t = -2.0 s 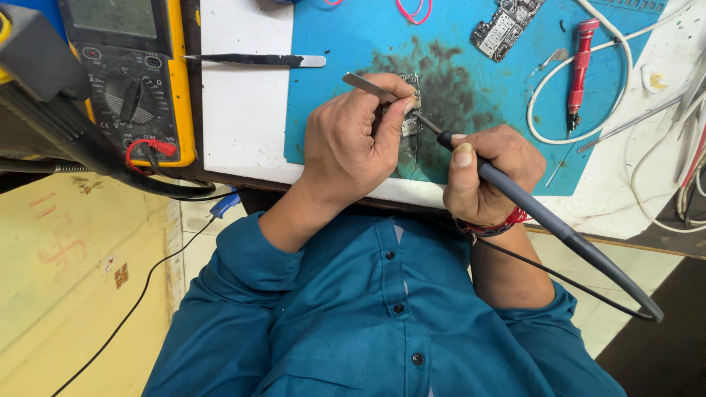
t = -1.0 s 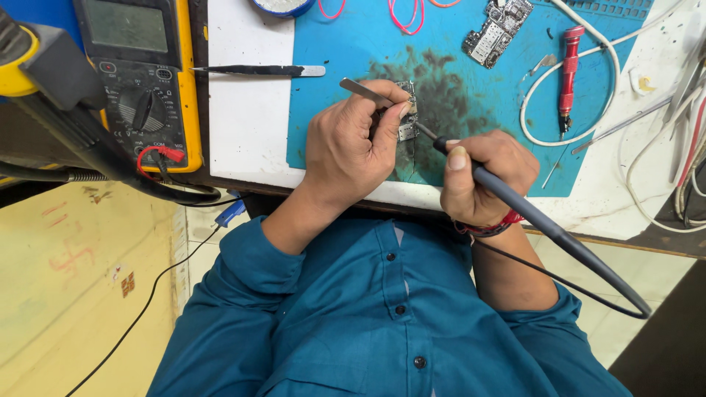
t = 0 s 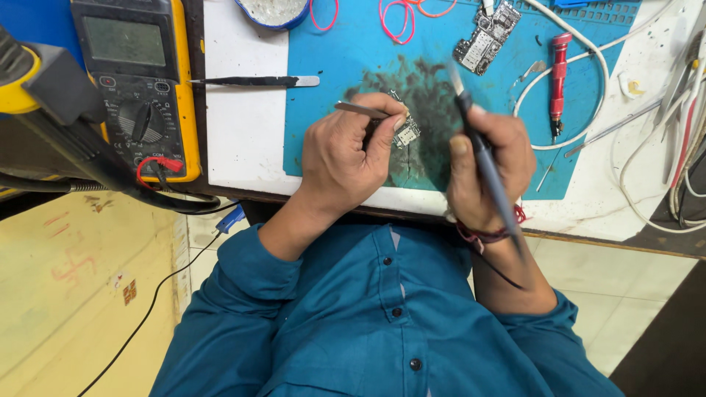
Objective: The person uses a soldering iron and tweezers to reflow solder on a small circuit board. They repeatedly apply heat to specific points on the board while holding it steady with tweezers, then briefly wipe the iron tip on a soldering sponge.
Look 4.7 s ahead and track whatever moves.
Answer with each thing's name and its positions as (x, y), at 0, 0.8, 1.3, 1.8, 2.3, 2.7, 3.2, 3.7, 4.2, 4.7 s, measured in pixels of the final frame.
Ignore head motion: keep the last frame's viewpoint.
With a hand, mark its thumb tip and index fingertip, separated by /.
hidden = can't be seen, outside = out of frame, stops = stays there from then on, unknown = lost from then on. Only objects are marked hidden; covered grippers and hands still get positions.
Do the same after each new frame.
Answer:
grey-handled soldering iron: (480, 151) (482, 187) (480, 185) (481, 186) (482, 188) (480, 188) (480, 189) (480, 190) (481, 190) (492, 187)
right hand: (458, 135)/(474, 114) (450, 155)/(455, 155) (449, 154)/(455, 154) (452, 156)/(458, 155) (451, 157)/(456, 155) (451, 156)/(455, 155) (450, 158)/(455, 156) (451, 160)/(456, 157) (452, 159)/(457, 157) (463, 158)/(466, 153)

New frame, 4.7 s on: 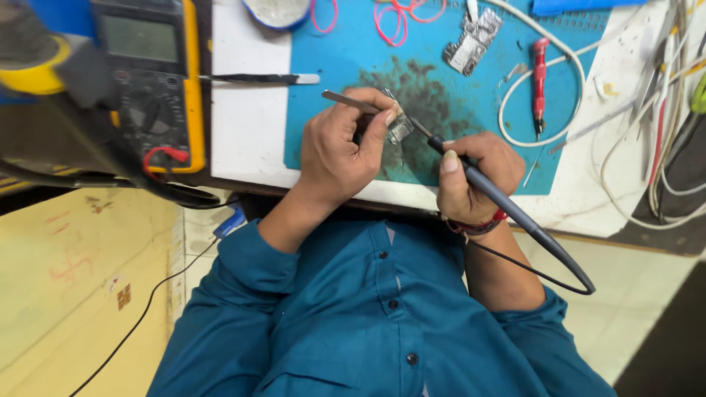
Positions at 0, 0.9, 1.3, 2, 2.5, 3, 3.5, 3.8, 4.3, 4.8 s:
grey-handled soldering iron: (478, 179) (474, 176) (473, 177) (485, 177) (482, 178) (478, 175) (477, 175) (477, 177) (476, 177) (487, 157)
silver metal tweezers: (357, 105) (242, 27) (240, 29) (351, 111) (364, 114) stops
left hand: (390, 109)/(387, 101) (271, 14)/(264, 1) (267, 14)/(263, 5) (381, 111)/(379, 104) (392, 116)/(389, 109) (392, 115)/(388, 108) (391, 114)/(387, 110) stops
right hand: (450, 152)/(453, 148) (446, 150)/(448, 146) (446, 150)/(448, 147) (456, 149)/(457, 149) (453, 148)/(455, 148) (447, 146)/(451, 146) (446, 148)/(449, 147) (447, 148)/(449, 149) (448, 149)/(450, 150) (462, 141)/(478, 125)

